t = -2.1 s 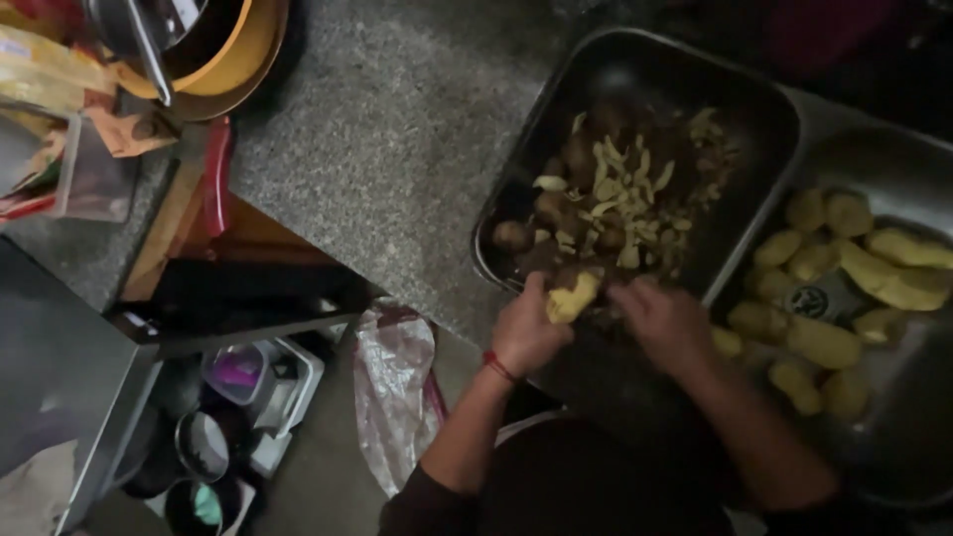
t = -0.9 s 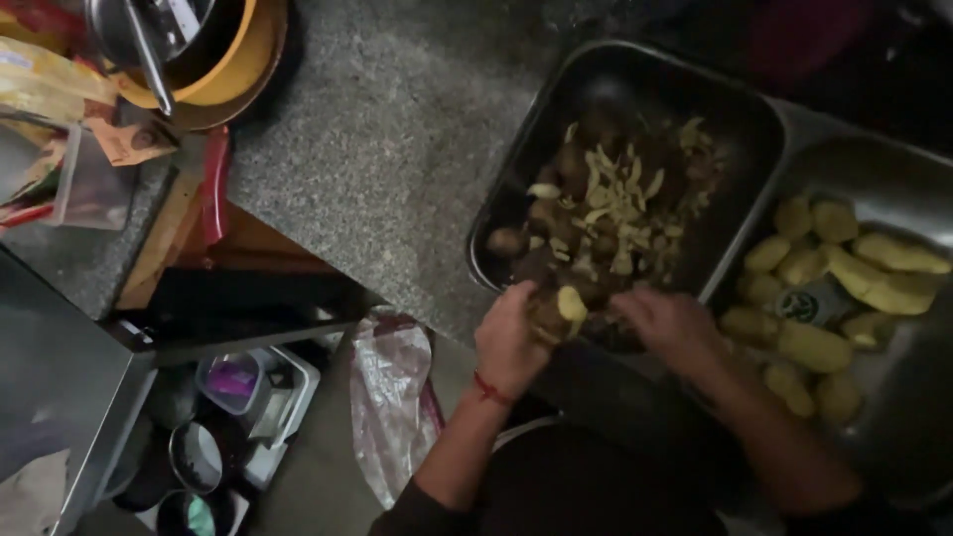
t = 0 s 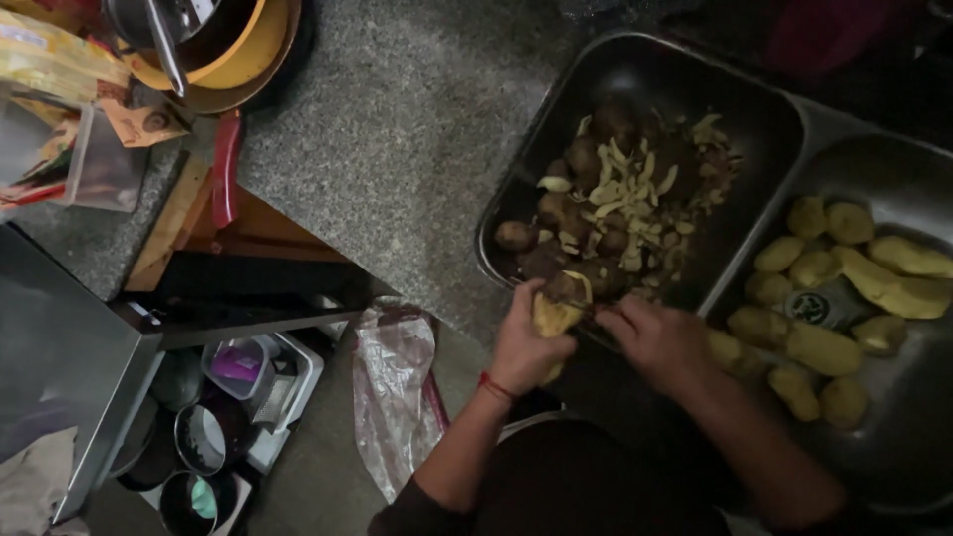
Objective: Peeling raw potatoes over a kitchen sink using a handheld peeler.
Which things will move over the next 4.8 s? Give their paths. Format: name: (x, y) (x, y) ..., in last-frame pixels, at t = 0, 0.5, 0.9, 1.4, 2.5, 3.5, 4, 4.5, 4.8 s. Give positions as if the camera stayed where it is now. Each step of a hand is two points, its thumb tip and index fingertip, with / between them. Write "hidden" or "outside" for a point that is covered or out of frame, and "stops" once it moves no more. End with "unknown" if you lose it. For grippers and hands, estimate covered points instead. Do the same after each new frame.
long yellow potato: (555, 317) (554, 317) (554, 315) (551, 316) (561, 307) (560, 313) (564, 314) (568, 309) (575, 309)
red-handled peeler: (596, 310) (595, 305) (597, 311) (589, 304) (597, 299) (605, 300) (635, 289) (599, 302) (639, 296)
left hand: (571, 339)/(545, 281) (565, 344)/(543, 286) (573, 336)/(539, 278) (567, 338)/(551, 288) (569, 338)/(547, 279) (571, 343)/(544, 298) (581, 346)/(545, 305) (577, 343)/(542, 311) (584, 342)/(545, 274)
right hand: (605, 320)/(624, 319) (616, 320)/(610, 306) (610, 325)/(612, 316) (604, 325)/(607, 313) (607, 306)/(621, 316) (624, 301)/(634, 315) (637, 283)/(652, 304) (616, 304)/(626, 312) (620, 304)/(632, 295)

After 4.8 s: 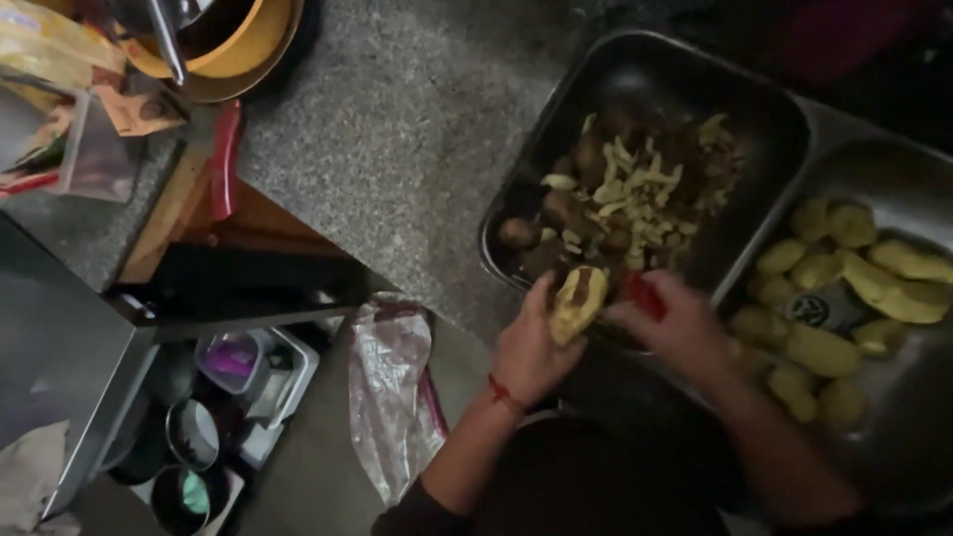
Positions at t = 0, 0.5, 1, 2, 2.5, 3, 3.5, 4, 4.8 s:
long yellow potato: (576, 305) (578, 295) (574, 306) (570, 304) (566, 309) (567, 316) (554, 319) (556, 324) (582, 301)
red-handled peeler: (640, 293) (664, 267) (667, 282) (623, 299) (637, 293) (639, 301) (632, 303) (627, 308) (616, 334)
left hand: (584, 339)/(546, 269) (570, 315)/(559, 285) (551, 315)/(569, 274) (584, 353)/(556, 272) (574, 353)/(559, 293) (558, 321)/(551, 298) (572, 322)/(550, 293) (594, 339)/(567, 297) (582, 340)/(572, 288)
right hand: (621, 301)/(633, 292) (664, 276)/(657, 266) (684, 287)/(681, 312) (640, 316)/(618, 296) (638, 284)/(647, 302) (646, 292)/(640, 308) (636, 322)/(626, 321) (637, 325)/(625, 316) (628, 333)/(633, 328)

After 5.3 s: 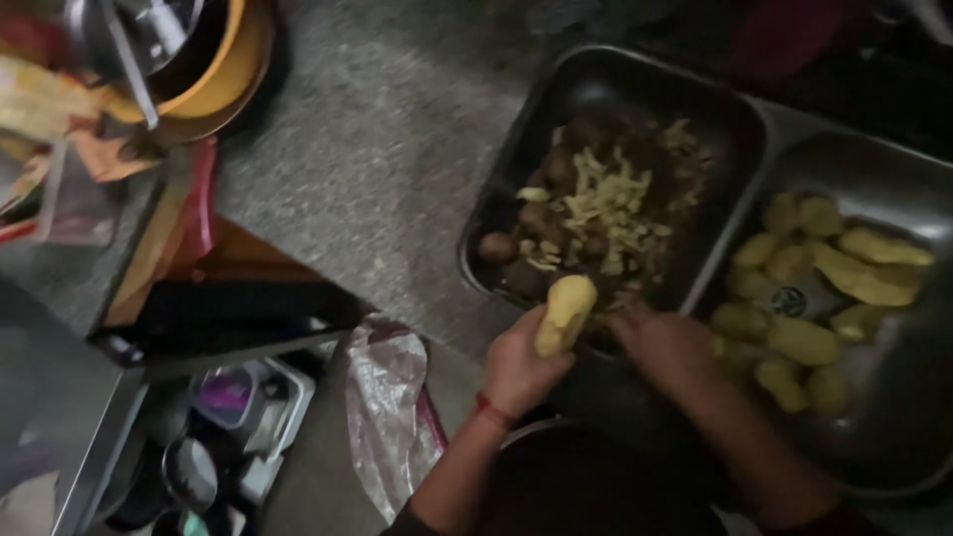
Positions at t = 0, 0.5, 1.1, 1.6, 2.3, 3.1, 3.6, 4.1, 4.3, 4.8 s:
long yellow potato: (564, 313) (703, 277) (898, 227) stops
oval brown-skinned potato: hidden hidden (671, 143) (625, 196) (529, 269) (523, 301) (521, 300) (518, 308) (514, 304) (518, 324)
red-handled peeler: (608, 316) (677, 320) (669, 346) (719, 337) (560, 288) (600, 267) (566, 293) (581, 285) (569, 289) (583, 289)
left hand: (568, 351)/(552, 301) (635, 328)/(629, 282) (668, 165)/(713, 132) (640, 225)/(621, 170) (496, 243)/(534, 247) (492, 269)/(520, 267) (496, 273)/(522, 272) (491, 280)/(521, 276) (491, 280)/(517, 275) (494, 288)/(525, 285)
right hand: (614, 319)/(629, 311) (673, 327)/(691, 338) (665, 354)/(678, 366) (734, 345)/(727, 352) (561, 285)/(586, 287) (602, 274)/(616, 292) (570, 297)/(588, 306) (584, 290)/(599, 299) (581, 306)/(578, 295) (588, 293)/(596, 303)

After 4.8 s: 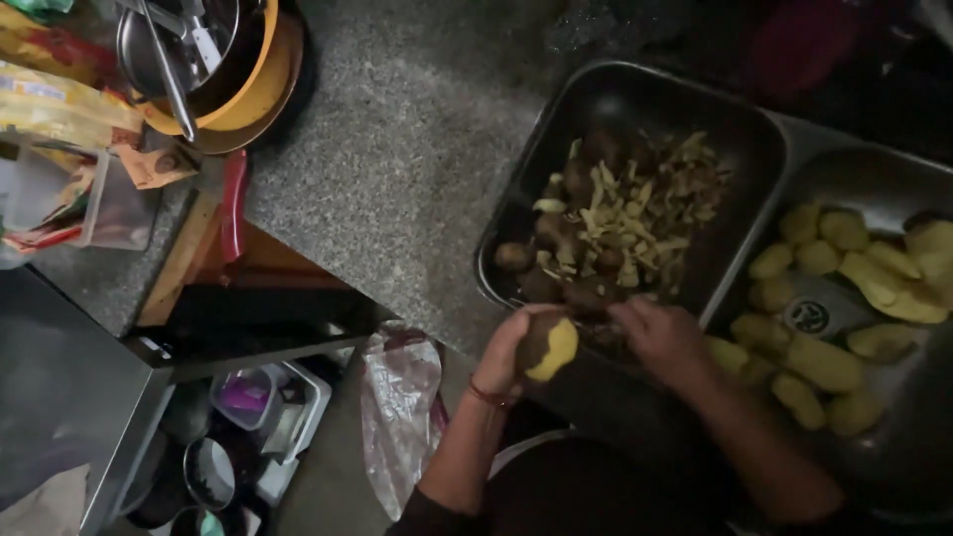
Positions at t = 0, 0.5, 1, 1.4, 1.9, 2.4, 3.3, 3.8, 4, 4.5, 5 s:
oval brown-skinned potato: (546, 345) (545, 343) (549, 317) (545, 329) (545, 327) (544, 322) (534, 336) (537, 327) (532, 331) (538, 331) (526, 330)
red-handled peeler: (612, 311) (628, 306) (579, 322) (608, 301) (585, 318) (584, 334) (614, 300) (574, 335) (589, 317) (577, 330) (572, 333)
left hand: (523, 309)/(553, 306) (525, 306)/(551, 304) (516, 290)/(556, 299) (518, 296)/(552, 302) (517, 294)/(553, 297) (514, 292)/(558, 297) (497, 304)/(544, 303) (500, 300)/(546, 307) (501, 304)/(544, 311) (504, 304)/(545, 300) (487, 314)/(517, 288)
right hand: (617, 315)/(624, 326) (635, 322)/(631, 315) (582, 331)/(604, 332) (609, 315)/(616, 328) (599, 333)/(591, 329) (588, 346)/(596, 337) (618, 304)/(625, 317) (573, 349)/(595, 353) (604, 328)/(602, 325) (580, 344)/(597, 348) (578, 341)/(588, 348)

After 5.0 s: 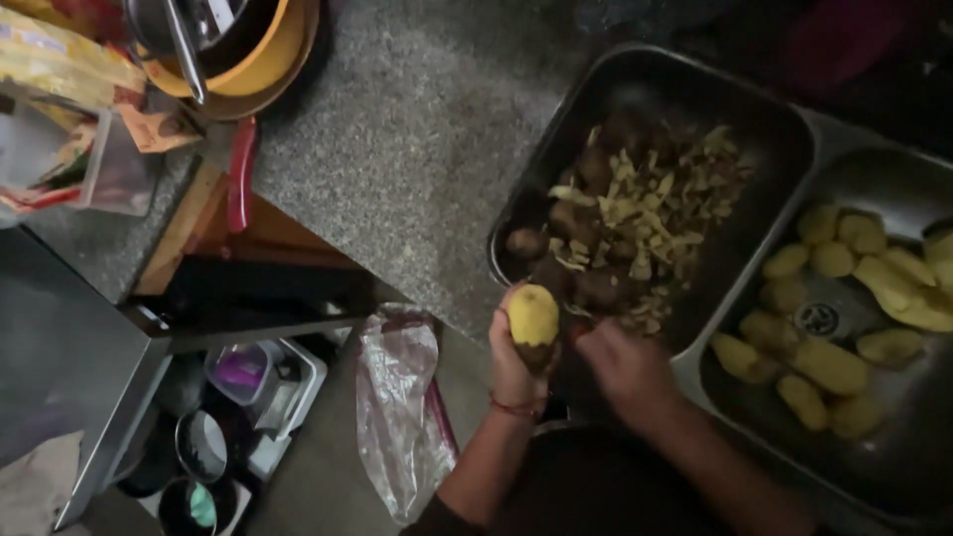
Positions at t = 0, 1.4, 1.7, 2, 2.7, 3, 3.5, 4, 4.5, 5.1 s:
oval brown-skinned potato: (533, 326) (547, 325) (559, 327) (552, 322) (547, 327) (552, 321) (550, 324) (549, 318) (551, 332) (551, 333)
red-handled peeler: (579, 332) (614, 320) (605, 323) (592, 340) (635, 309) (609, 316) (605, 327) (589, 326) (617, 319) (625, 311)
left hand: (494, 308)/(526, 283) (521, 296)/(550, 299) (534, 300)/(563, 304) (522, 294)/(561, 297) (519, 303)/(545, 298) (525, 299)/(556, 305) (520, 294)/(560, 295) (523, 295)/(559, 303) (513, 299)/(568, 309) (527, 301)/(567, 306)
right hand: (586, 340)/(595, 348) (627, 324)/(625, 318) (615, 332)/(619, 337) (593, 356)/(611, 348) (636, 302)/(649, 325) (617, 335)/(615, 324) (616, 336)/(625, 338) (592, 341)/(591, 330) (624, 320)/(633, 339) (634, 325)/(628, 310)

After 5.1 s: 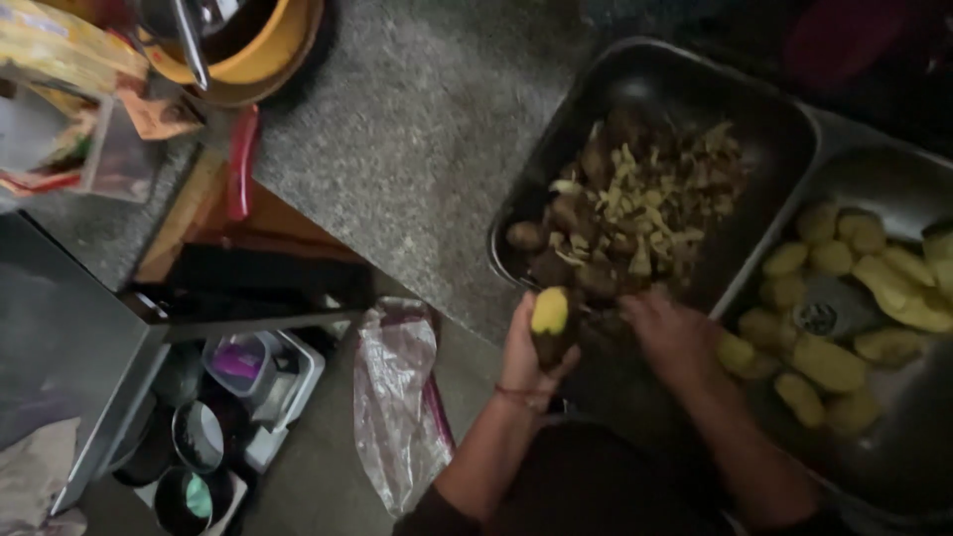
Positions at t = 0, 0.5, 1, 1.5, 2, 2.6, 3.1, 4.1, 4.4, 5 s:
red-handled peeler: (625, 304) (604, 315) (610, 323) (630, 306) (595, 334) (637, 312) (610, 322) (594, 326) (640, 301) (647, 303)
left hand: (528, 292)/(568, 298) (531, 291)/(572, 298) (525, 296)/(557, 287) (506, 295)/(559, 292) (528, 286)/(566, 290) (520, 293)/(563, 298) (533, 294)/(568, 302) (526, 285)/(552, 281) (516, 285)/(541, 282) (519, 283)/(553, 289)
right hand: (635, 318)/(629, 303) (614, 336)/(604, 322) (618, 332)/(612, 329) (638, 307)/(633, 316) (592, 347)/(613, 348) (644, 312)/(646, 306) (621, 342)/(612, 326) (586, 367)/(585, 358) (645, 319)/(639, 295) (653, 306)/(653, 320)

